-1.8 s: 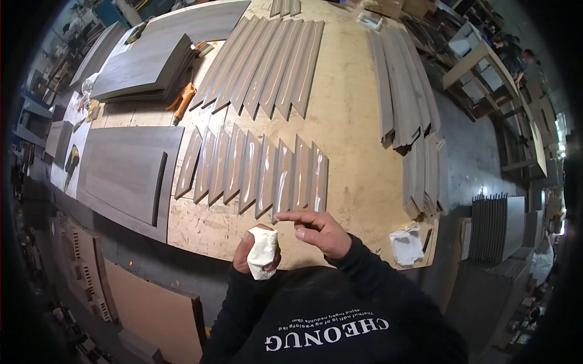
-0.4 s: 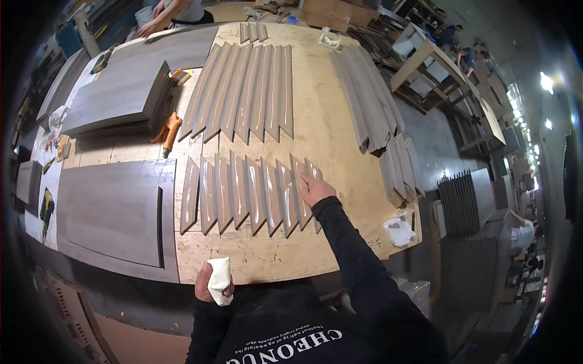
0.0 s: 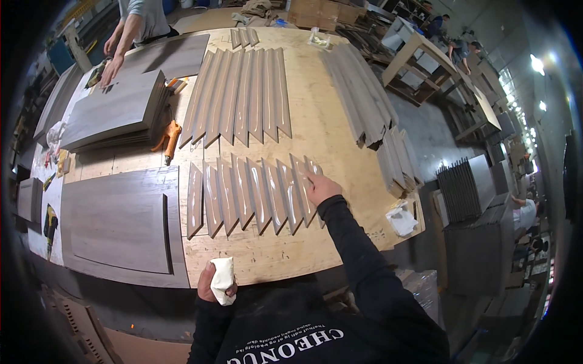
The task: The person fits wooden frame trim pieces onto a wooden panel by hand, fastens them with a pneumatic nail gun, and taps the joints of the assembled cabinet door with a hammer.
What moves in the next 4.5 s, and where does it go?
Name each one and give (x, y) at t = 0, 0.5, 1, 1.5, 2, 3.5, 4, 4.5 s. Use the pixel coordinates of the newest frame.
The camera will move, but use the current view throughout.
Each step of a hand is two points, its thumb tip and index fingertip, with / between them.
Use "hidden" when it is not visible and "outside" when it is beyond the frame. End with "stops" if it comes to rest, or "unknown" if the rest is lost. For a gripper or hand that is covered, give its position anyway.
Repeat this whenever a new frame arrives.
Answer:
white glue bag: (223, 280) (300, 228) (400, 223) (382, 225) (393, 222) stops
left hand: (205, 262)/(225, 266) (287, 226)/(292, 215) (384, 230)/(385, 218) (361, 224)/(361, 219) (370, 216)/(375, 210) (126, 321)/(125, 318) (47, 226)/(48, 223) (63, 143)/(66, 144)
right hand: (313, 185)/(307, 169) (343, 232)/(357, 216) (394, 231)/(411, 228) (387, 235)/(402, 230) (391, 236)/(405, 230) (84, 225)/(79, 199) (55, 172)/(58, 164) (60, 139)/(63, 140)

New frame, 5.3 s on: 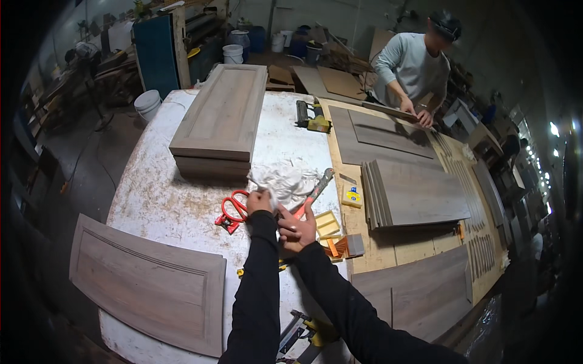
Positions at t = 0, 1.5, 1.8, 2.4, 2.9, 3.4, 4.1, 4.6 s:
crumpled white rag: (284, 186) (246, 179) (256, 177) (291, 195) stops
long mitred trim strip: (454, 194) (454, 194) (454, 194) (454, 194) (454, 194) (454, 194) (456, 196) (481, 237)
left hand: (264, 189)/(261, 197) (228, 197)/(231, 193) (211, 196)/(209, 191) (331, 292)/(326, 277) (443, 327)/(444, 320) (459, 280)/(457, 276) (445, 227)/(440, 227) (471, 274)/(470, 266)
right hand: (312, 200)/(278, 198) (247, 194)/(254, 186) (243, 199)/(244, 198) (422, 274)/(422, 280) (470, 304)/(468, 308) (472, 293)/(474, 299) (475, 250)/(469, 246) (475, 256)/(464, 257)

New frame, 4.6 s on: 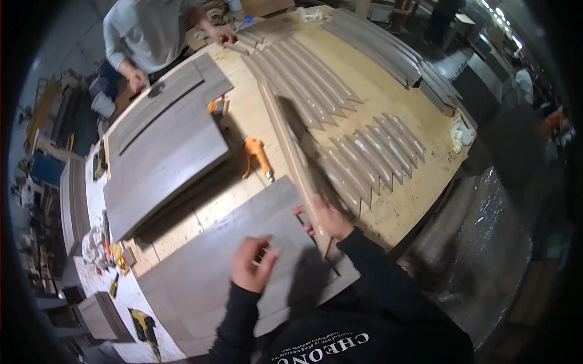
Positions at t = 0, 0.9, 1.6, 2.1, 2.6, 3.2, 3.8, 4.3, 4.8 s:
long mitred trim strip: (293, 164) (231, 255) (245, 247) (250, 237) (226, 251) stops
long mitred trim strip: (276, 96) (276, 96) (276, 96) (276, 96) (267, 94) (284, 225) (126, 329) (271, 330) (270, 318)
left hand: (275, 253)/(267, 239) (216, 273)/(207, 253) (232, 265)/(228, 244) (241, 259)/(233, 234) (225, 315)/(203, 304) (223, 283)/(205, 266) (181, 338)/(157, 301) (236, 324)/(233, 309) (251, 312)/(247, 296)
right hand: (314, 196)/(299, 200) (298, 223)/(312, 204) (299, 227)/(307, 213) (291, 221)/(302, 205) (278, 141)/(298, 120) (351, 270)/(333, 242) (257, 347)/(233, 306) (349, 255)/(351, 247) (340, 257)/(343, 252)

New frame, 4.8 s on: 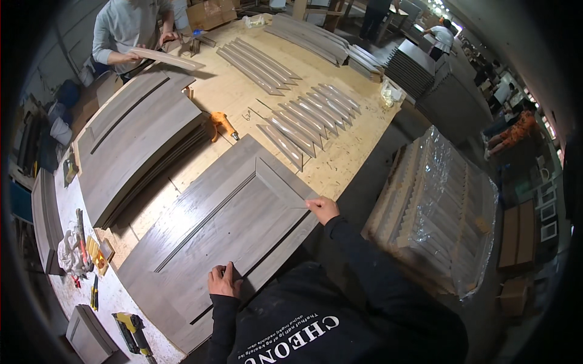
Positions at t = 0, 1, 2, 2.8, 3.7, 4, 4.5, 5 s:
long mitred trim strip: (260, 255) (252, 258) (253, 252) (203, 304) stops
short mitred trim strip: (281, 146) (281, 146) (281, 146) (281, 146) (253, 193) (254, 242) (172, 287) (177, 285)
left hand: (239, 283)/(230, 264) (252, 272)/(237, 260) (253, 272)/(240, 259) (185, 314)/(173, 313) (245, 234)/(247, 211) (241, 252)/(243, 229) (184, 292)/(174, 300) (190, 289)/(173, 292)
right hand: (308, 203)/(310, 201) (313, 205)/(313, 201) (316, 210)/(315, 204) (304, 183)/(310, 175) (293, 202)/(270, 214) (287, 223)/(273, 244) (286, 175)/(291, 157) (289, 175)/(293, 159)

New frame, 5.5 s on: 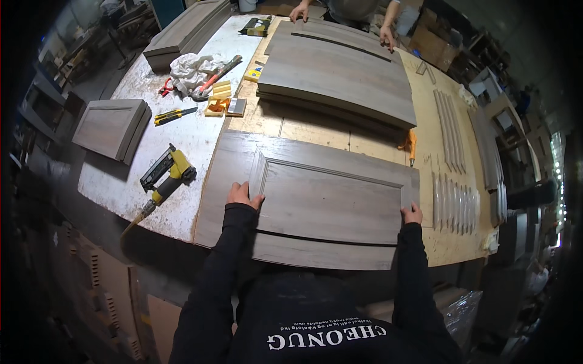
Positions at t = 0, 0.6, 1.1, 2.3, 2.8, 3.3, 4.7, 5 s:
grey wooden door panel: (330, 204) (328, 204) (319, 210) (286, 220) stops
long mitred trim strip: (335, 167) (333, 167) (310, 178) (267, 200) stops
long mitred trim strip: (326, 229) (311, 235) (282, 266) hidden hidden hidden hidden hidden
short mitred trim strip: (256, 182) (253, 191) (259, 227) stops
left hand: (261, 197)/(247, 185) (254, 230)/(242, 214) (279, 267)/(266, 256) (282, 272)/(275, 270) (282, 272)/(275, 271) (283, 274)/(275, 272) (279, 270)/(275, 267) (279, 270)/(272, 268)
right hand: (403, 207)/(412, 200) (281, 231)/(284, 208) (289, 261)/(277, 239) (290, 265)/(276, 249) (291, 265)/(277, 250) (290, 267)/(277, 251) (290, 262)/(277, 242) (292, 263)/(276, 244)

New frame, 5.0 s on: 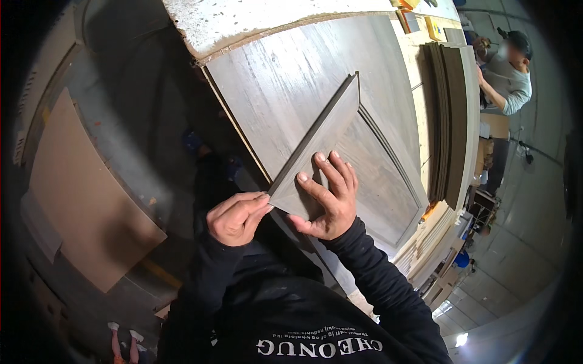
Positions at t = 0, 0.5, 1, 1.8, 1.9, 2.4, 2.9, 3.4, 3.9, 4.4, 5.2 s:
grey wooden door panel: (357, 171) (362, 171) (365, 181) (363, 166) (364, 165) (361, 168) (373, 194) (342, 171) (321, 154) (331, 160) (353, 169)
long mitred trim strip: (397, 146) (400, 148) (396, 151) (395, 145) (397, 144) (393, 146) (403, 159) (370, 137) (362, 163) (366, 184) (387, 200)
long mitred trim strip: hidden hidden hidden hidden hidden hidden (357, 228) (320, 205) (271, 145) (301, 123) (325, 131)
short mitred trim strip: (317, 143) (312, 138) (305, 138) (320, 148) (321, 148) (319, 151) (307, 133) (263, 103) (306, 255) (270, 261) (268, 227)
yellow pneumatic nail gun: outside outside outside (203, 190) (206, 191) (206, 182) (255, 61) outside outside outside hidden
left hand: (265, 205)/(265, 199) (262, 206)/(259, 201) outside (194, 215)/(195, 200) (193, 220)/(206, 191) (196, 214)/(194, 199) (205, 91)/(215, 61) (237, 112)/(236, 85) outside (220, 223)/(218, 195) (233, 218)/(234, 199)
right hand: (293, 214)/(301, 176) (290, 212)/(296, 175) (285, 214)/(289, 175) (292, 222)/(299, 188) (293, 222)/(301, 188) (291, 225)/(300, 191) (287, 208)/(301, 166) (385, 220)/(388, 221) (350, 270)/(356, 268) (329, 239)/(342, 221) (265, 235)/(283, 199)

